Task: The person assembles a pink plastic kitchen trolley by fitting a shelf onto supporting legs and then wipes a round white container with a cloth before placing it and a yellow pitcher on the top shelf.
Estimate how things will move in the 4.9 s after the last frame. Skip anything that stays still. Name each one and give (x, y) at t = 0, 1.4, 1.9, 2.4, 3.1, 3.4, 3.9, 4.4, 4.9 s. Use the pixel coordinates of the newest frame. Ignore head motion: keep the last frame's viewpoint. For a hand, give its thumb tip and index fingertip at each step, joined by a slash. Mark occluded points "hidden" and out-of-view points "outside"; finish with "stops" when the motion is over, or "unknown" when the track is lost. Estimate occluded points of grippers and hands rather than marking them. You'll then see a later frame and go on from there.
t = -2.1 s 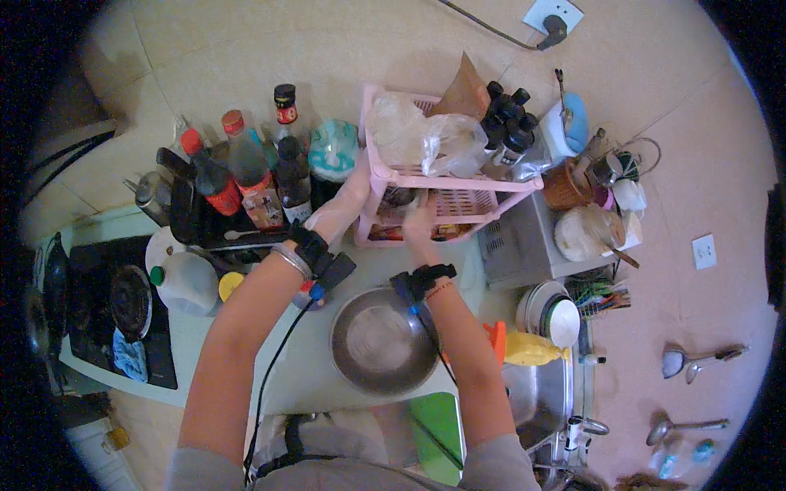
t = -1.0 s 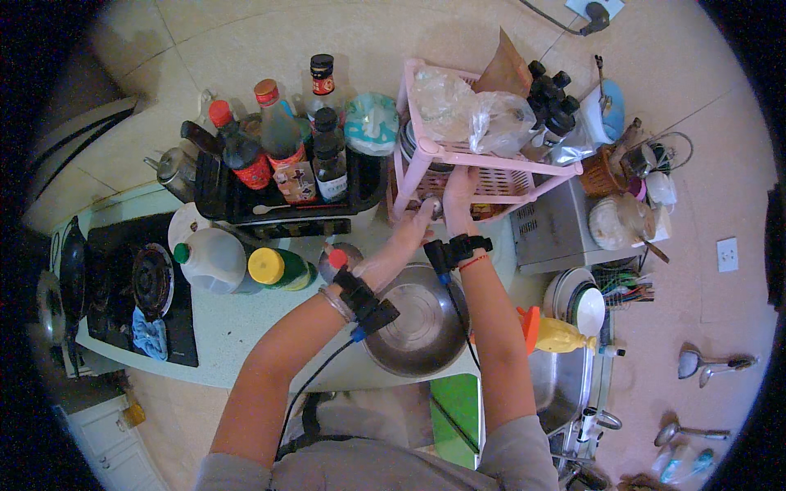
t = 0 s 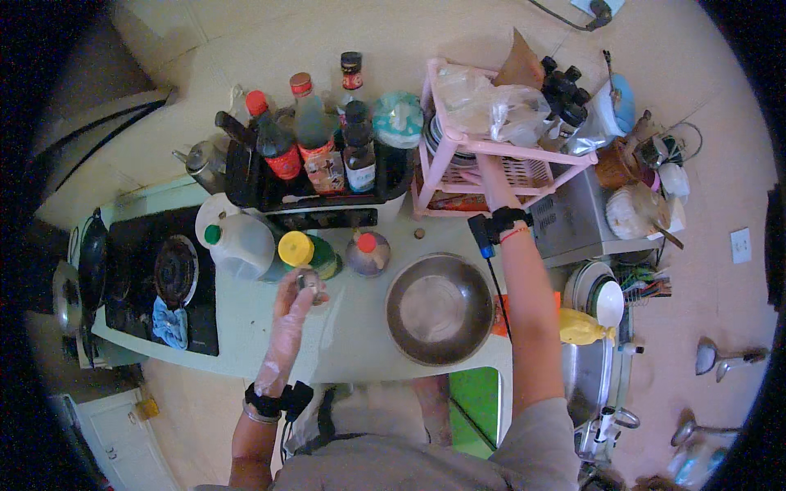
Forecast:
small round metal cup: (307, 282) (246, 257) (243, 263) (244, 265) (249, 275) (272, 300) (311, 343) (373, 274) (368, 280)
small round brown cap: (419, 233) (419, 233) (419, 233) (419, 233) (419, 233) (420, 240) (422, 251) (424, 262) (374, 282)
left hand: (308, 285)/(307, 266) (242, 260)/(248, 246) (240, 264)/(243, 246) (240, 266)/(245, 250) (248, 278)/(248, 261) (282, 306)/(268, 283) (324, 351)/(302, 321) (383, 291)/(371, 248) (383, 295)/(372, 252)
right hand: (486, 142)/(488, 140) (517, 186)/(512, 176) (530, 174)/(518, 172) (528, 168)/(519, 163) (473, 215)/(467, 213) (447, 238)/(449, 223) (487, 260)/(486, 253) (423, 272)/(423, 250) (400, 291)/(387, 259)

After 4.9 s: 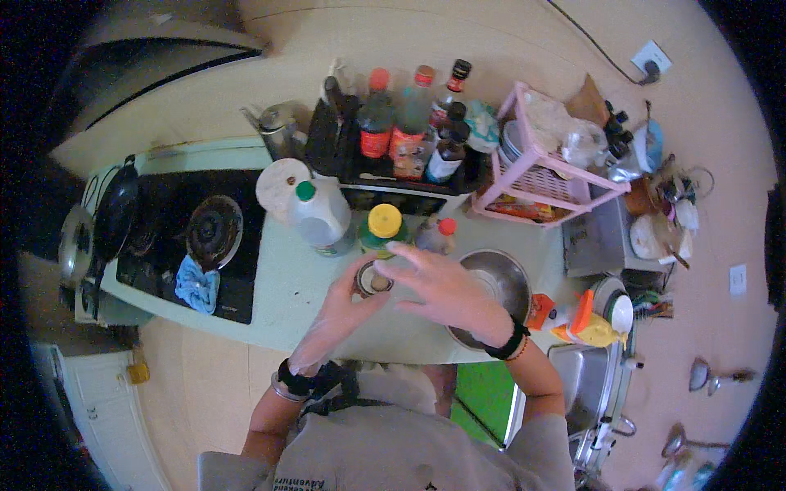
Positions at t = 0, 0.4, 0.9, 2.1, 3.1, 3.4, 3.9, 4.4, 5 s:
small round metal cup: (372, 280) (392, 259) (478, 159) hidden hidden hidden hidden hidden hidden
left hand: (387, 296)/(377, 253) (369, 304)/(351, 256) (339, 317)/(325, 285) (346, 340)/(338, 313) (319, 345)/(324, 337) (322, 336)/(328, 342) (449, 431)/(430, 436) outside outside
right hand: (404, 291)/(392, 259) (400, 282)/(390, 260) (474, 164)/(484, 146) unknown

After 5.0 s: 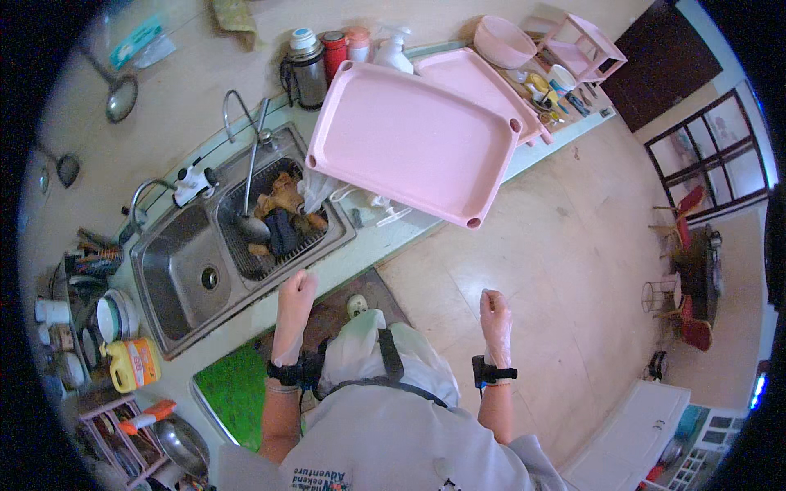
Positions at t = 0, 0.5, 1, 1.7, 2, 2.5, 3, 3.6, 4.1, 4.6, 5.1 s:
pink trolley shelf with attached legs: (411, 141) (411, 141) (419, 142) (431, 129) (417, 136) (370, 220) (362, 249) (458, 210) (485, 108) (466, 91) (467, 73)
left hand: (314, 271)/(301, 286) (318, 224)/(305, 242) (340, 225)/(333, 243) (316, 164)/(290, 165) (248, 182)/(246, 167) (213, 294)/(206, 280) (206, 332)/(204, 318) (308, 272)/(295, 257) (372, 113)/(353, 110) (365, 101)/(351, 109) (376, 91)/(365, 99)
right hand: (485, 293)/(485, 292) (491, 206)/(503, 197) (480, 187)/(478, 185) (518, 176)/(513, 173) (535, 156)/(514, 155) (508, 197)/(478, 194) (517, 308)/(489, 259) (569, 246)/(568, 222) (587, 116)/(571, 104) (560, 126)/(551, 112) (566, 98)/(558, 91)

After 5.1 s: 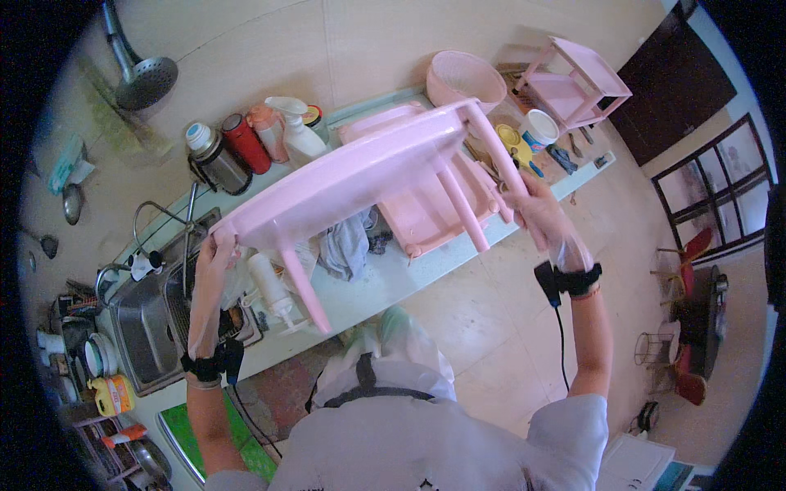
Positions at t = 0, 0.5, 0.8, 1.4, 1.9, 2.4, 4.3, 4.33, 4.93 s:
pink trolley shelf with attached legs: (348, 176) (361, 164) (354, 163) (352, 162) (355, 163) (349, 166) (348, 183) stops
pink plastic leg tube: (496, 199) (496, 199) (496, 199) (495, 204) (497, 208) (549, 196) (322, 292) stops
left hand: (225, 230)/(229, 227) (265, 221)/(263, 216) (259, 222)/(260, 222) (259, 222)/(257, 225) (263, 224)/(263, 225) (260, 228)/(259, 224) (287, 207)/(289, 206) stops
right hand: (507, 194)/(501, 177) (513, 145)/(500, 139) (503, 201)/(506, 196) (496, 206)/(503, 197) (497, 219)/(500, 217) (533, 225)/(540, 218) (355, 313)/(347, 286) stops

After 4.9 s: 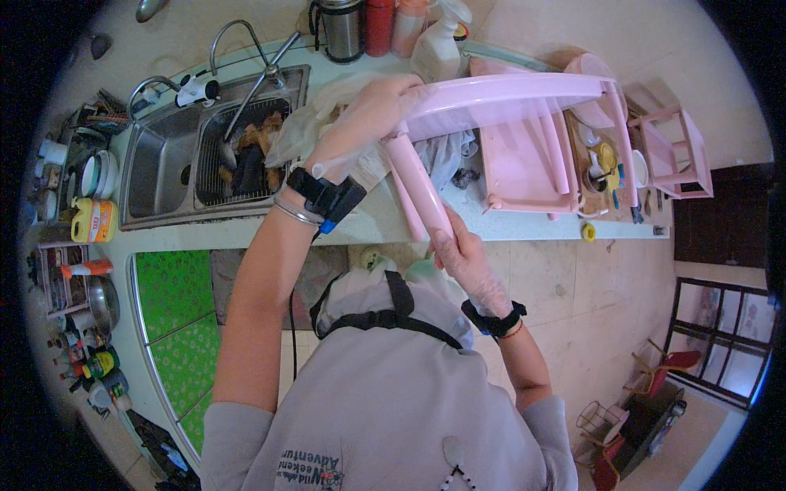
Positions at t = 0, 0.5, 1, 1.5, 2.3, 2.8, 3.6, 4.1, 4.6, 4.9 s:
pink trolley shelf with attached legs: (497, 102) (498, 102) (496, 100) (497, 100) (503, 98) (498, 97) (503, 99) (512, 92) (507, 94) (505, 98)
pink plastic leg tube: (421, 190) (422, 191) (423, 190) (418, 192) (440, 191) (428, 193) (494, 216) (482, 185) (495, 186) (450, 191)
left hand: (428, 88)/(418, 91) (428, 88)/(417, 86) (426, 87)/(417, 86) (425, 87)/(416, 89) (433, 94)/(426, 90) (425, 94)/(420, 87) (427, 98)/(425, 92) (429, 110)/(423, 90) (423, 101)/(417, 100) (418, 101)/(415, 100)
right hand: (437, 228)/(437, 202) (442, 228)/(442, 203) (441, 228)/(441, 203) (435, 229)/(434, 204) (458, 231)/(458, 205) (446, 228)/(441, 208) (518, 193)/(516, 173) (496, 176)/(494, 160) (482, 181)/(502, 160) (434, 187)/(444, 167)

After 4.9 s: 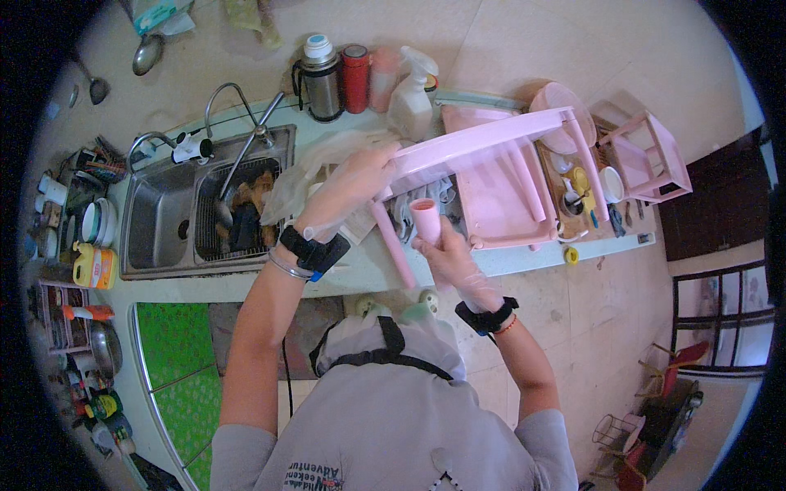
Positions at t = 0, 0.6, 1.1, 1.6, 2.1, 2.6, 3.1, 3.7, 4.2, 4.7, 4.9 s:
pink plastic leg tube: (431, 239) (406, 253) (413, 258) (418, 262) (425, 249) (453, 248) (477, 260) (467, 257) (451, 267) (442, 271) (445, 266)
left hand: (395, 161)/(392, 159) (396, 161)/(394, 154) (391, 160)/(393, 159) (409, 187)/(407, 156) (402, 165)/(398, 157) (415, 165)/(419, 163) (449, 186)/(450, 185) (452, 187)/(452, 174) (432, 203)/(434, 192) (421, 213)/(416, 195) (433, 196)/(422, 179)
right hand: (416, 237)/(423, 218) (387, 234)/(392, 224) (390, 225)/(391, 226) (406, 239)/(399, 231) (445, 290)/(452, 270) (473, 287)/(477, 272) (503, 291)/(503, 269) (489, 282)/(488, 272) (478, 302)/(478, 286) (470, 310)/(476, 287) (471, 310)/(479, 284)

